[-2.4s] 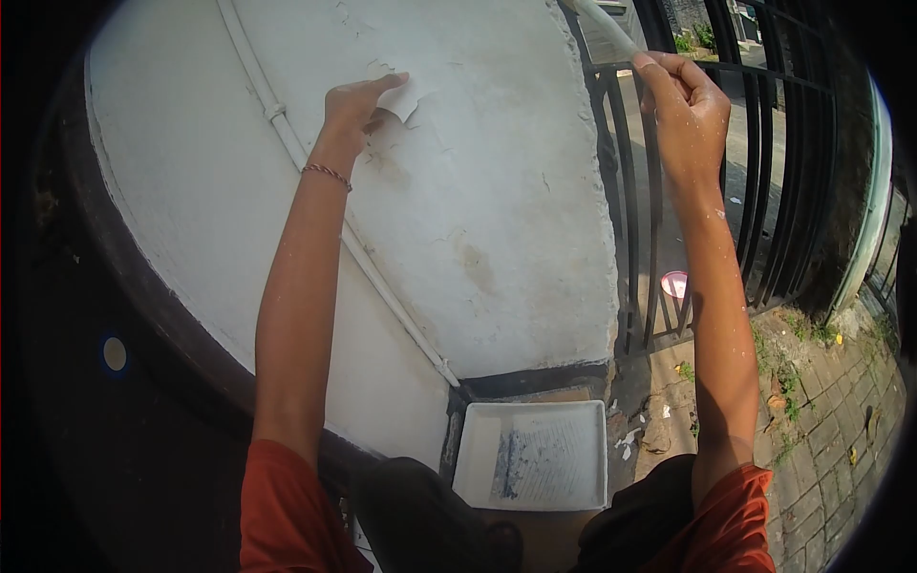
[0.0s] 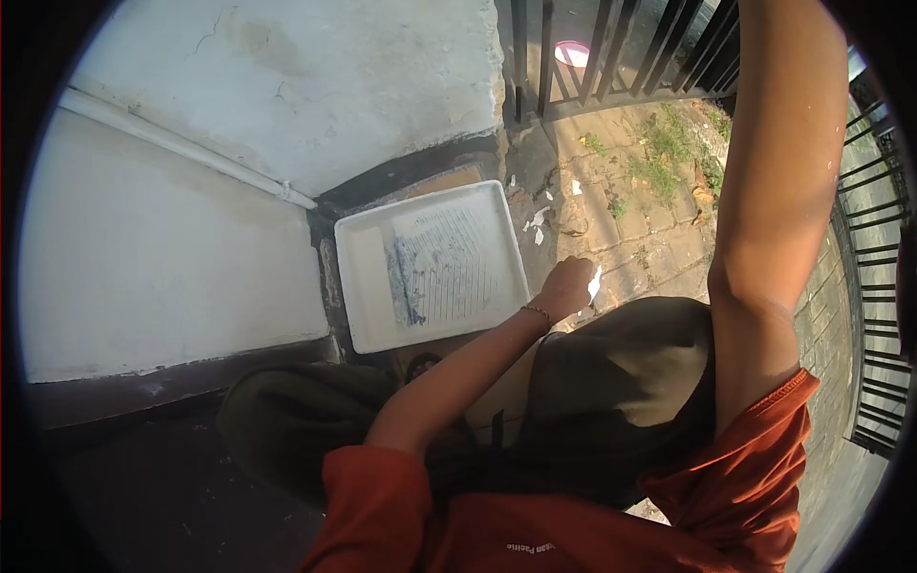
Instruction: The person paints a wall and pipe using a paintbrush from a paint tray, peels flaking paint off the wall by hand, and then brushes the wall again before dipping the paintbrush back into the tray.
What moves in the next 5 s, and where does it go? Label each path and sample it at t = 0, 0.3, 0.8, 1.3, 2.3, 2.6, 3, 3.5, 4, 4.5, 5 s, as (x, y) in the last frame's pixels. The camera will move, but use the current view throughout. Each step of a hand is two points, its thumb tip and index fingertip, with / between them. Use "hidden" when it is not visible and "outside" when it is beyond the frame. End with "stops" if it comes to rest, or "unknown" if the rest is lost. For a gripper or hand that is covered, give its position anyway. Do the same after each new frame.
large white paint flake: (593, 284) (555, 198) stops
white paint flake: hidden hidden hidden hidden hidden hidden outside (553, 146) (562, 230) stops
left hand: (584, 288)/(586, 279) (543, 189)/(531, 173) outside unknown

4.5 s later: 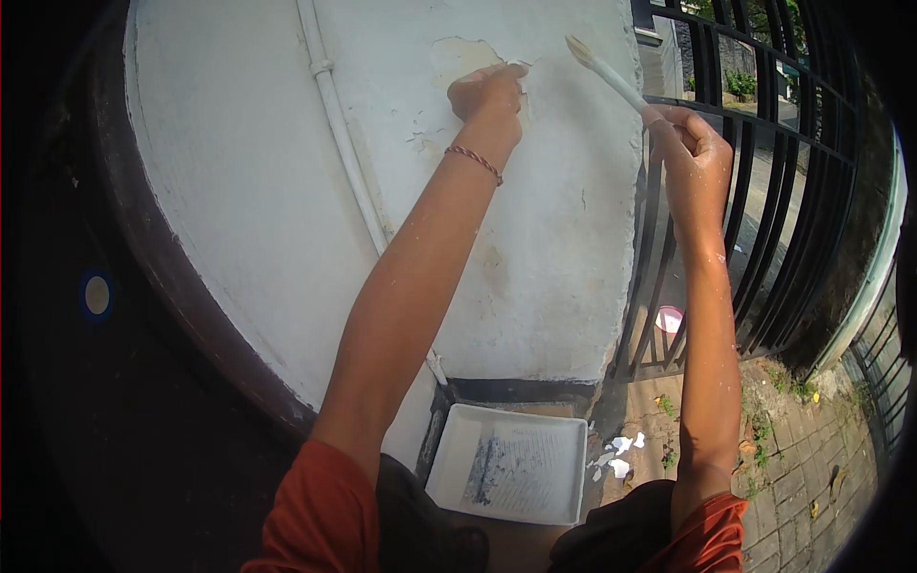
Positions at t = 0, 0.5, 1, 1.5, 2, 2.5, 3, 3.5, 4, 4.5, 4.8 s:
white-handled paintbrush: (609, 74) (627, 65) (640, 68) (633, 68) (639, 68) (613, 79) (621, 69) (506, 69) (510, 140) (492, 148) (521, 351)
left hand: (528, 68)/(516, 73) (600, 122)/(577, 113) (541, 69)/(513, 18) (530, 60)/(534, 37) (548, 119)/(552, 90) (547, 117)/(540, 69) (554, 150)/(547, 104) (623, 426)/(634, 409) (584, 506)/(598, 496) (576, 516)/(589, 504) (575, 522)/(585, 518)
right hand: (648, 114)/(648, 115) (671, 112)/(669, 113) (682, 116)/(678, 119) (677, 114)/(673, 115) (684, 113)/(678, 116) (658, 118)/(654, 121) (660, 112)/(657, 109) (536, 94)/(545, 100) (540, 133)/(541, 133) (521, 156)/(526, 151) (540, 347)/(543, 344)

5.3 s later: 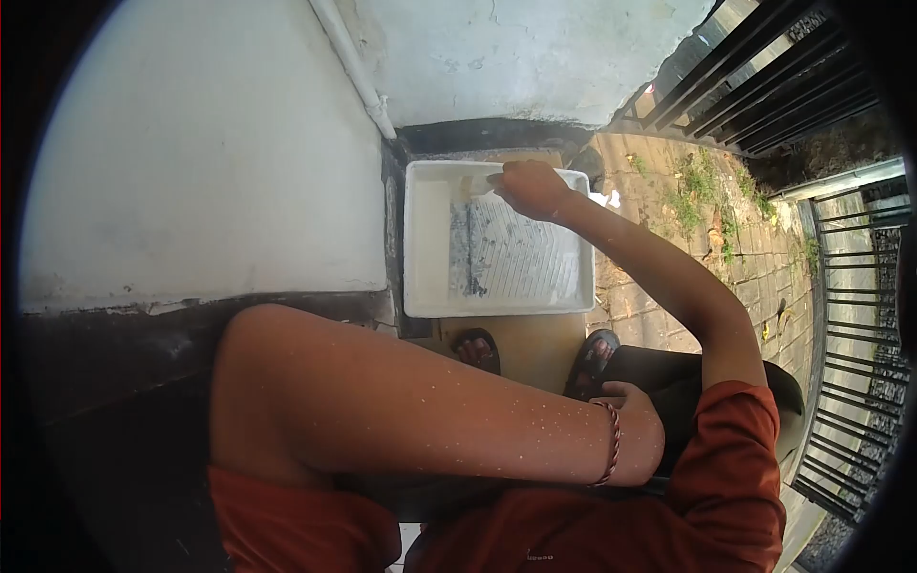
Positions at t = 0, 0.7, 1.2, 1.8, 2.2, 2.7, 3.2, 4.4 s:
white-handled paintbrush: (480, 186) (459, 181) (550, 190) hidden hidden hidden hidden hidden
left hand: (601, 455)/(597, 438) (598, 455)/(602, 433) (534, 408)/(539, 393) (640, 380)/(637, 338) (624, 390)/(624, 344) (616, 383)/(622, 351) (613, 396)/(609, 357) (618, 382)/(616, 339)
right hand: (501, 191)/(500, 190) (481, 172)/(479, 174) (561, 176)/(565, 175) unknown

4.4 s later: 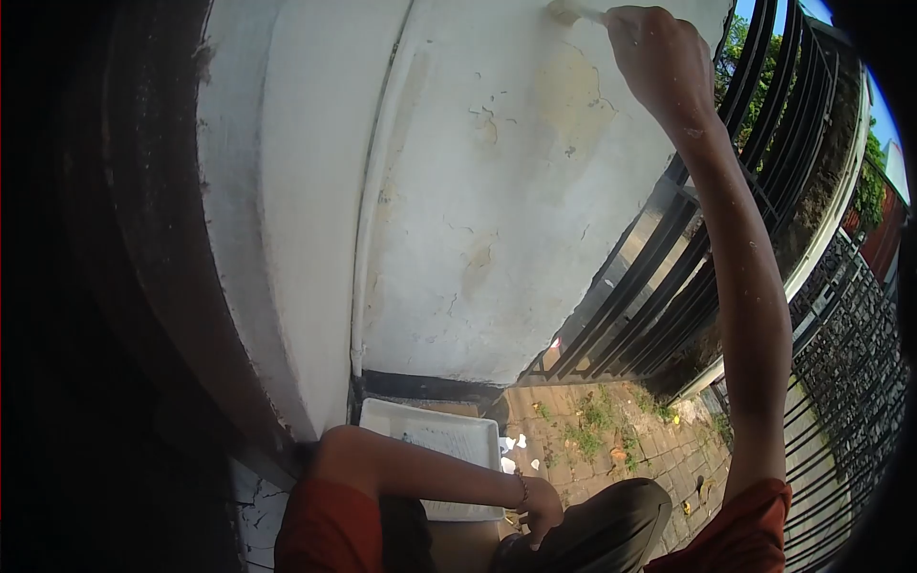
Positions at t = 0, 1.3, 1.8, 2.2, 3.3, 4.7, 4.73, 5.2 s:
white-handled paintbrush: (577, 11) (568, 176) (624, 62) (600, 193) (614, 124) (568, 198) (563, 207) (574, 41)
left hand: (528, 550)/(523, 526) (505, 556)/(507, 545) (504, 551)/(501, 535) (505, 552)/(498, 532) (505, 550)/(503, 528) (504, 554)/(503, 537) (503, 554)/(503, 537) (500, 547)/(499, 525)
right hand: (615, 27)/(614, 31) (604, 154)/(599, 151) (649, 87)/(650, 79) (633, 196)/(630, 192) (647, 122)/(650, 124) (592, 208)/(605, 215) (590, 212)/(603, 216) (613, 51)/(621, 76)

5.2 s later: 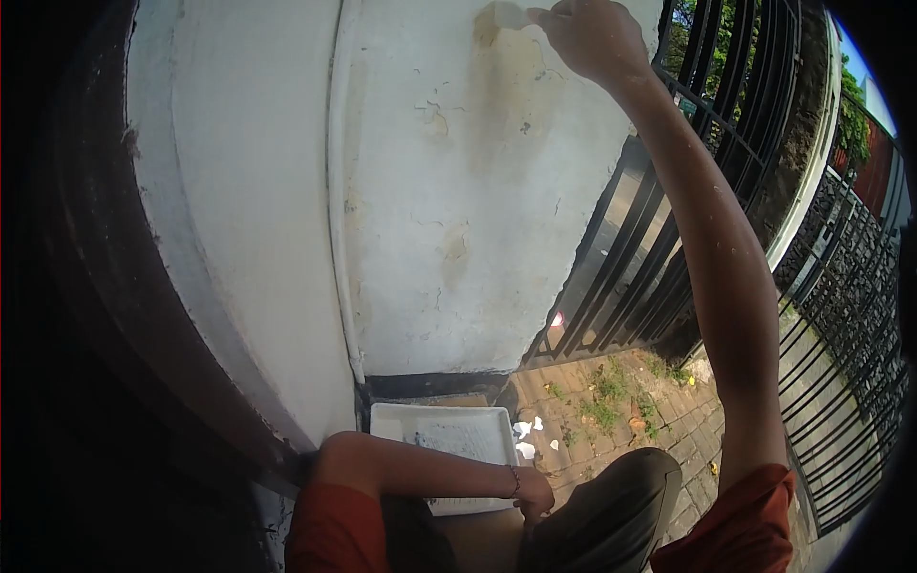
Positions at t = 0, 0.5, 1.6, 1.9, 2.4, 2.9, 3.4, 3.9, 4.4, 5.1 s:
white-handled paintbrush: (504, 17) (522, 35) (506, 156) (453, 115) (455, 175) (469, 419) (475, 412) (455, 410) (435, 408) (494, 422)
left hand: (523, 534)/(520, 512) (527, 528)/(523, 507) (518, 533)/(511, 513) (518, 531)/(512, 511) (516, 533)/(510, 515) (532, 556)/(530, 546) (530, 558)/(528, 552) (528, 561)/(521, 557) stops
right hand: (546, 19)/(560, 43) (550, 58)/(555, 73) (543, 178)/(540, 180) (486, 136)/(506, 145) (485, 196)/(493, 202) (485, 413)/(492, 411) (489, 417)/(477, 409) (477, 406)/(476, 408) (448, 402)/(444, 401) (494, 406)/(490, 407)

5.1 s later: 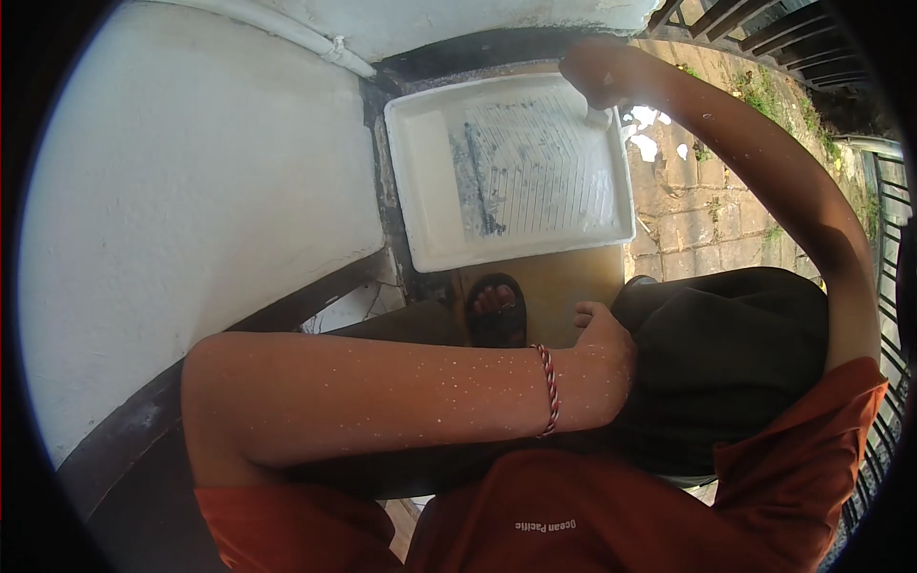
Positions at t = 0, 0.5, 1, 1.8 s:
white-handled paintbrush: (596, 115) (508, 92) (581, 162) (553, 196)
right hand: (596, 88)/(589, 88) (525, 81)/(523, 80) (588, 142)/(584, 140) (565, 176)/(567, 171)

